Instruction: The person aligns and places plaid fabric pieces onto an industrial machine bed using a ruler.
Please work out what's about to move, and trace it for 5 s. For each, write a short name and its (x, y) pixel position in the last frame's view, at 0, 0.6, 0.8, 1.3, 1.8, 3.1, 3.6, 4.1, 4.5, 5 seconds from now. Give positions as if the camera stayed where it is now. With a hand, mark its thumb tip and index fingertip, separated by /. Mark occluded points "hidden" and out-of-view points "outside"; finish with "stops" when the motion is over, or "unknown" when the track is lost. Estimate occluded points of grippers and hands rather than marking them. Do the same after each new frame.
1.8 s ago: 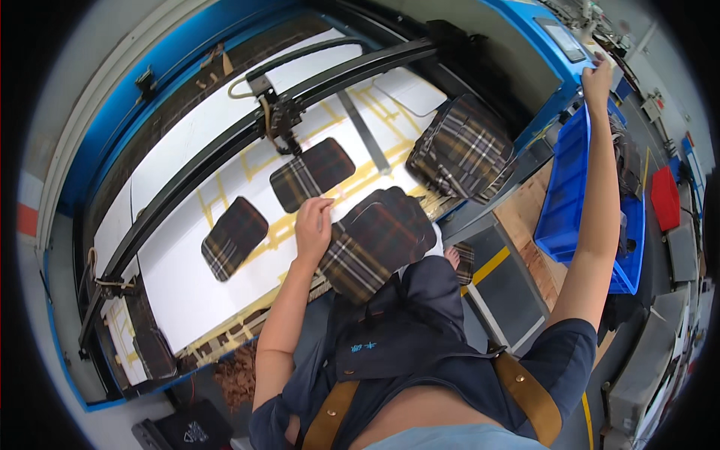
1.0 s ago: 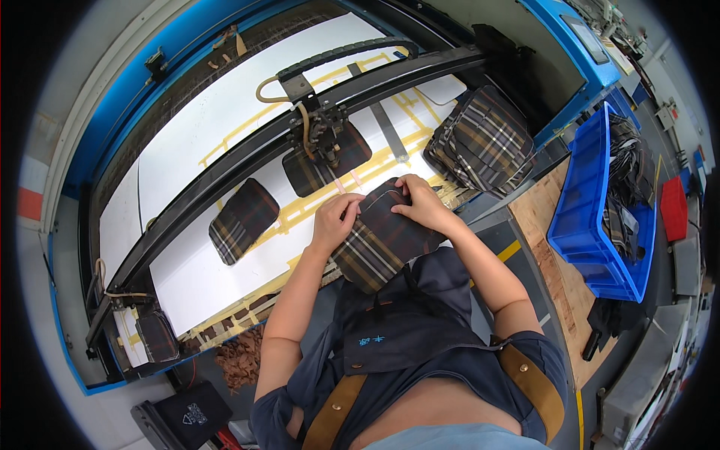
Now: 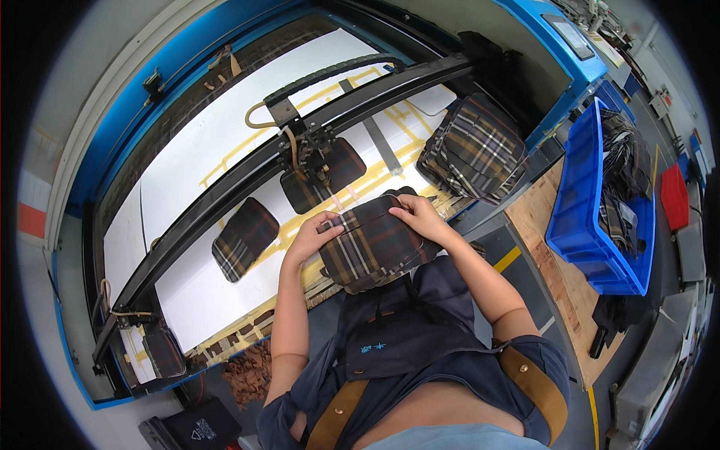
left hand: (344, 229)/(342, 224) (342, 225)/(340, 224) (342, 225)/(340, 224) (343, 226)/(341, 225) (344, 226)/(342, 225) (345, 226)/(343, 225) (345, 226)/(344, 225) (346, 226)/(344, 225) (346, 225)/(345, 225) (292, 197)/(281, 190)

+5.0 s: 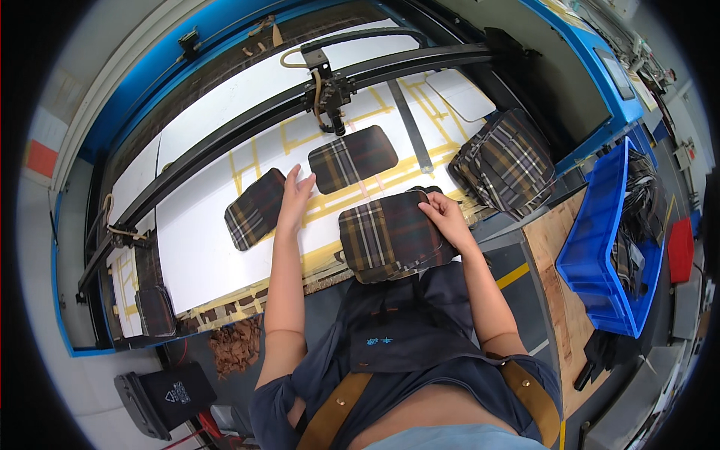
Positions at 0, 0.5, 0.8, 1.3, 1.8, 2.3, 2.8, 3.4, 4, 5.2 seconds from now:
dark plaid fabric piece: (353, 159) (353, 159) (348, 159) (252, 202) (257, 208) stops
dark plaid fabric piece: (390, 231) (390, 230) (387, 230) (387, 233) (368, 207) (349, 157) stops
steel ruler: (411, 125) (411, 125) (411, 125) (411, 125) (411, 125) (411, 125) (411, 125) (406, 112) (355, 153) (357, 155)
left hand: (312, 175)/(300, 166) (312, 160)/(296, 156) (322, 166)/(317, 174) (228, 218)/(233, 215) (275, 201)/(279, 193) (319, 170)/(315, 160) (321, 170)/(317, 162) (357, 181)/(354, 166) (354, 180)/(349, 166) (362, 181)/(359, 166)
right hand: (420, 205)/(419, 206) (422, 206)/(421, 207) (419, 206)/(419, 207) (421, 207)/(423, 209) (406, 176)/(413, 177) (381, 137)/(383, 127) (385, 137)/(385, 132) (420, 135)/(424, 132) (366, 160)/(369, 150) (385, 149)/(396, 151)

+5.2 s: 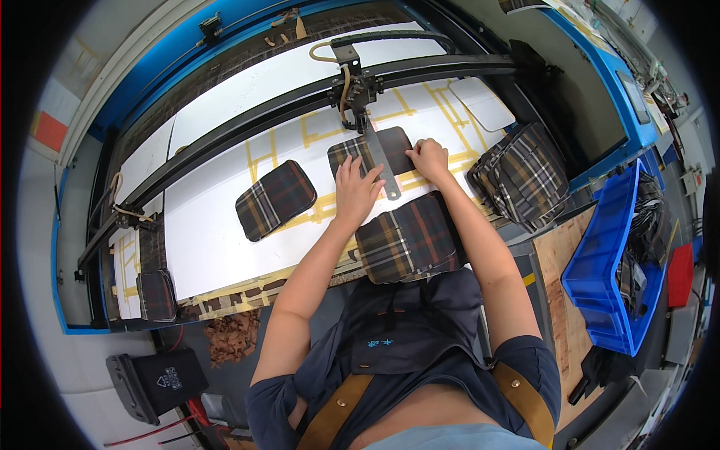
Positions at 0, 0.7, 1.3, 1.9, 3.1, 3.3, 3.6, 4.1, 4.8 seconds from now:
steel ruler: (380, 155) (380, 155) (380, 155) (382, 156) (463, 134) stops
left hand: (383, 182)/(381, 167) (381, 180)/(381, 167) (373, 180)/(379, 167) (373, 190)/(377, 174) (374, 189)/(378, 174) (369, 192)/(374, 177) (373, 191)/(376, 179) (375, 190)/(376, 181) (407, 221)/(400, 217)
right hand: (407, 153)/(418, 155) (411, 151)/(419, 154) (411, 159)/(420, 162) (398, 165)/(402, 159) (471, 127)/(471, 120) (599, 97)/(598, 88) (649, 121)/(651, 107) (646, 120)/(654, 113) (437, 217)/(445, 203)

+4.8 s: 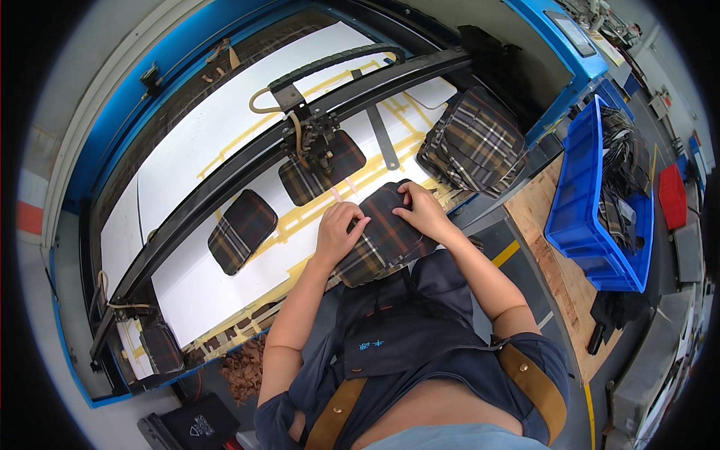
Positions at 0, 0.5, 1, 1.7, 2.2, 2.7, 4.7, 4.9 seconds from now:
left hand: (368, 220)/(360, 217) (353, 218)/(351, 203) (358, 233)/(365, 213) (345, 229)/(347, 217) stops
right hand: (398, 207)/(403, 192) (395, 201)/(396, 197) (390, 212)/(390, 205) (401, 197)/(406, 202) (403, 196)/(406, 200) stops

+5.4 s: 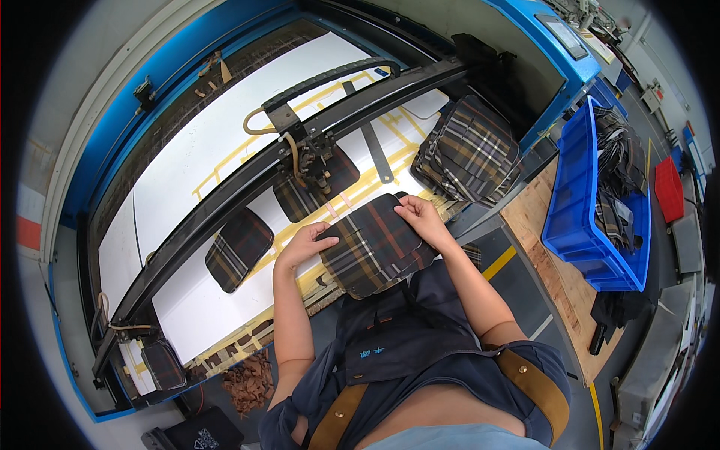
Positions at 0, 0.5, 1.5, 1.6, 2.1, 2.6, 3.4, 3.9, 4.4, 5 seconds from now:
dark plaid fabric piece: (317, 184) (317, 184) (269, 207) (240, 229) (236, 249) stops
dark plaid fabric piece: (372, 242) (370, 243) (370, 241) (369, 242) (360, 240) (315, 183) stops
steel ruler: (376, 150) (376, 150) (376, 150) (376, 150) (376, 150) (376, 150) (353, 128) (355, 140) (316, 182) (320, 178)
left hand: (339, 240)/(339, 233) (334, 236)/(335, 229) (246, 225)/(245, 230) (223, 246)/(226, 246) (239, 251)/(217, 244) (288, 199)/(272, 183) (315, 205)/(312, 195) (320, 202)/(318, 193) (318, 202)/(314, 194) (330, 205)/(326, 189)
right hand: (397, 208)/(396, 209) (397, 209)/(396, 209) (401, 207)/(398, 208) (400, 208)/(398, 209) (387, 198)/(388, 197) (343, 153)/(344, 140) (368, 151)/(375, 142) (368, 144)/(372, 140) (329, 184)/(332, 174) (336, 179)/(335, 170)

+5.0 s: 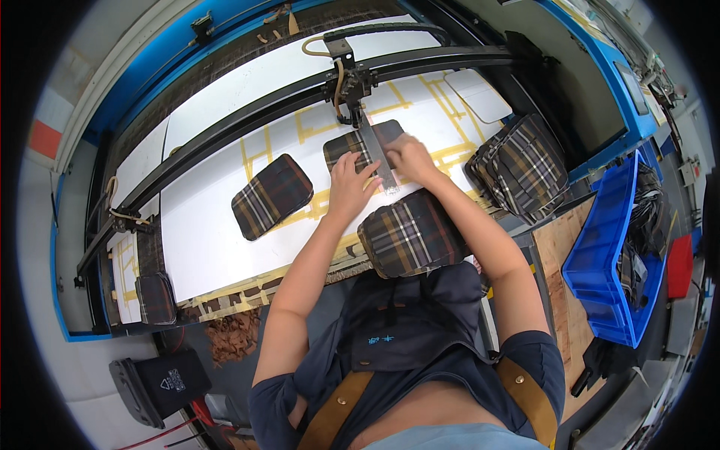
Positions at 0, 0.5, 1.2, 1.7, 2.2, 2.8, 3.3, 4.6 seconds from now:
left hand: (377, 180)/(377, 164) (377, 178)/(376, 164) (371, 176)/(371, 161) (378, 179)/(377, 160) (352, 166)/(340, 147) (331, 158)/(319, 143) (378, 173)/(377, 159) (370, 171)/(376, 159)
right hand: (388, 157)/(389, 148) (400, 146)/(410, 147) (402, 145)/(410, 147) stops

